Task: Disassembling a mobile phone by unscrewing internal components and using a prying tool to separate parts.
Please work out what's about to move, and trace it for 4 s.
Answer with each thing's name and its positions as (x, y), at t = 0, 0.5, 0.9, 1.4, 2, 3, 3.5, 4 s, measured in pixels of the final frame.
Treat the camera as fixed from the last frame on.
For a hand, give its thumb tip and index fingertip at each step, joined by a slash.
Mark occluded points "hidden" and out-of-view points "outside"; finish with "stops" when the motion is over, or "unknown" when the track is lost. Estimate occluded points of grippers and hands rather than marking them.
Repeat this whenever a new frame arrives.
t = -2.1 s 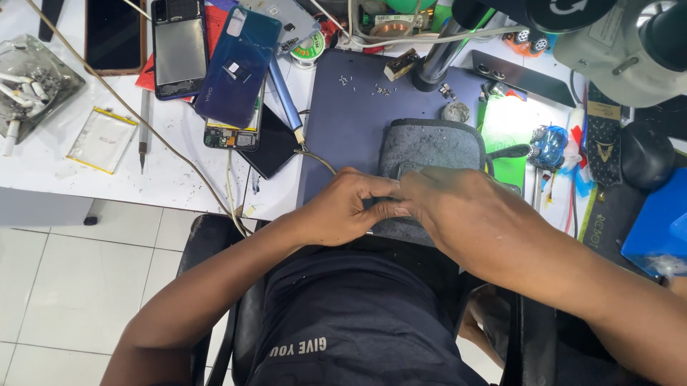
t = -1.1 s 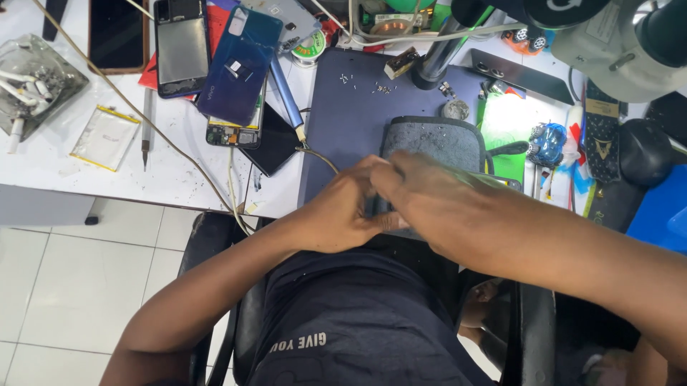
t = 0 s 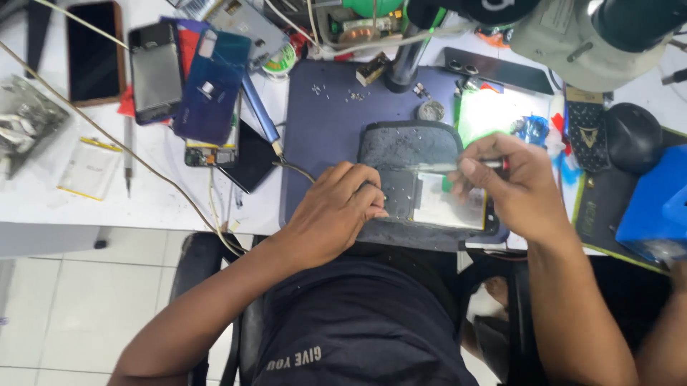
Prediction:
silver precision screwdriver with red cap: (462, 166) (469, 169) (473, 175) (419, 178) hidden hidden hidden (516, 167)
left hand: (383, 204)/(372, 208) (333, 87)/(322, 91) (372, 118)/(370, 121) (422, 198)/(435, 182) (420, 197)/(428, 183) (433, 208)/(405, 201) (416, 211)/(407, 200) (402, 182)/(403, 190)
right hand: (462, 160)/(461, 168) (470, 164)/(467, 171) (473, 172)/(476, 173) (436, 188)/(453, 205) (432, 185)/(444, 204) (463, 201)/(461, 220) (423, 190)/(430, 196) (520, 166)/(522, 163)

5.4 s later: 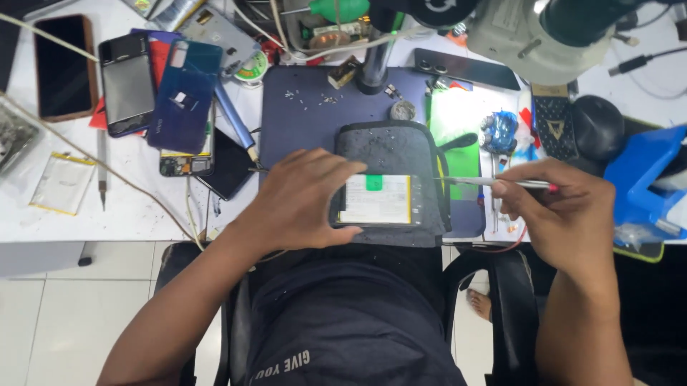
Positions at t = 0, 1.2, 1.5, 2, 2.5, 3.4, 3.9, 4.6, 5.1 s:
silver precision screwdriver with red cap: (496, 182) hidden hidden hidden (441, 176) (489, 192) (445, 171) hidden hidden
left hand: (359, 235)/(365, 168) (428, 187)/(419, 181) (427, 182)/(421, 181) (427, 207)/(413, 177) (413, 185)/(407, 191) (343, 99)/(344, 100) (434, 184)/(442, 171) (434, 177)/(451, 169) (446, 187)/(406, 188)
right hand: (495, 182)/(502, 182) (433, 187)/(430, 189) (405, 188)/(431, 194) (459, 191)/(432, 193) (447, 177)/(439, 180) (484, 194)/(493, 190) (438, 177)/(448, 177) (447, 171)/(450, 182) (456, 175)/(475, 183)

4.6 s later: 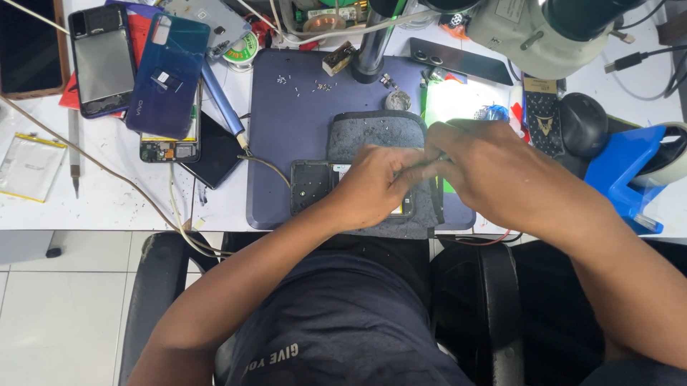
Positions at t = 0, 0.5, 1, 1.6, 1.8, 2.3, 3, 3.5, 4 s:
silver precision screwdriver with red cap: hidden hidden hidden (502, 151) (491, 169) (480, 170) stops
left hand: (435, 167)/(450, 159) (444, 178)/(404, 178) (424, 199)/(413, 169) (409, 165)/(399, 165) (315, 84)/(315, 86) (303, 89)/(288, 56) (283, 71)/(289, 79) (284, 73)/(287, 79) (295, 86)/(290, 84)
right hand: (448, 161)/(450, 173) (455, 166)/(473, 174) (446, 176)/(440, 175) (509, 146)/(512, 143) (499, 161)/(500, 168) (486, 167)/(485, 174) (485, 167)/(483, 175) (483, 169)/(482, 176) (477, 174)/(482, 167)

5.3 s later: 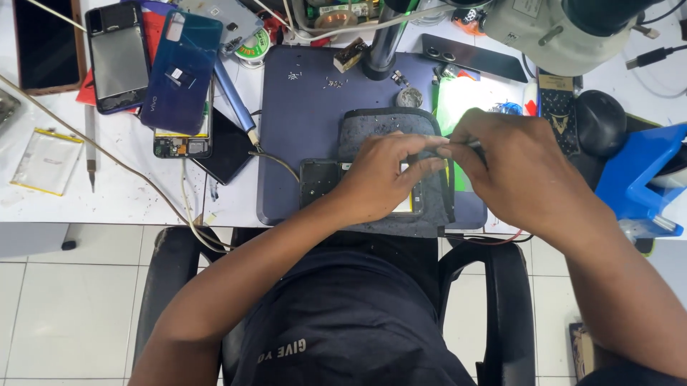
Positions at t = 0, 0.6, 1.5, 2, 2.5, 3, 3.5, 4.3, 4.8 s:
silver precision screwdriver with red cap: (459, 145) hidden hidden (507, 143) (500, 183) (454, 183) hidden hidden hidden
left hand: (442, 162)/(450, 145) (444, 160)/(428, 163) (420, 175)/(409, 164) (417, 157)/(406, 161) (291, 66)/(294, 72) (453, 202)/(463, 191) (444, 195)/(447, 198) (421, 199)/(417, 181) (420, 191)/(410, 191)
right hand: (447, 148)/(461, 151) (478, 153)/(471, 163) (428, 146)/(441, 139) (513, 139)/(519, 132) (507, 179)/(505, 182) (456, 188)/(475, 198) (453, 181)/(456, 197) (476, 176)/(472, 178) (439, 193)/(442, 190)

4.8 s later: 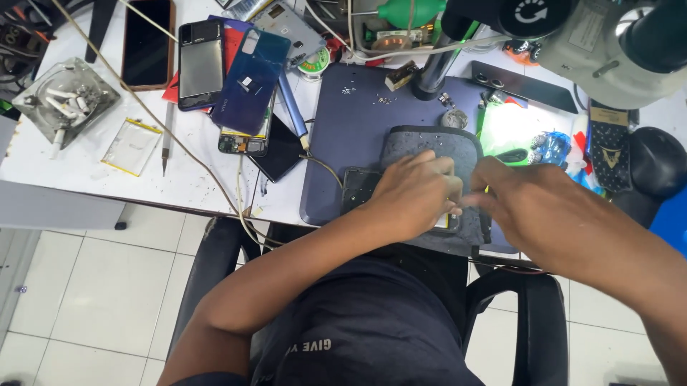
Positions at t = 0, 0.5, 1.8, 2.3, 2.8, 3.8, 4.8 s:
silver precision screwdriver with red cap: hidden (539, 192) (497, 188) hidden hidden hidden (548, 215)
left hand: (458, 207)/(448, 207) (456, 202)/(439, 204) (490, 204)/(505, 188) (485, 195)/(492, 189) (488, 198)/(470, 195) (463, 216)/(455, 199) (359, 94)/(357, 91)
right hand: (480, 208)/(483, 206) (543, 196)/(547, 192) (494, 190)/(515, 197) (501, 181)/(506, 196) (512, 202)/(495, 208) (511, 192)/(489, 193) (555, 215)/(551, 214)

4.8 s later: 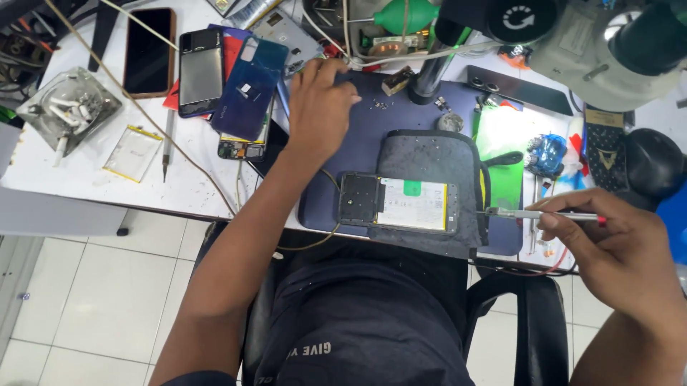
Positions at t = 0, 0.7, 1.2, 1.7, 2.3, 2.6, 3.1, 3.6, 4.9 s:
silver precision screwdriver with red cap: (541, 214) (489, 206) hidden hidden hidden hidden (552, 201) (549, 208) hidden
left hand: (354, 98)/(353, 95) (490, 221)/(493, 223) (487, 217)/(488, 219) (487, 215)/(489, 208) (464, 233)/(452, 209) (461, 219)/(453, 214) (460, 209)/(447, 209) (351, 98)/(349, 92) (488, 240)/(492, 236)
right hand: (548, 215)/(544, 214) (486, 214)/(498, 214) (490, 209)/(493, 218) (503, 211)/(507, 215) (480, 221)/(483, 218) (497, 211)/(501, 228) (563, 197)/(561, 197) (562, 208)/(560, 209) (490, 232)/(495, 236)

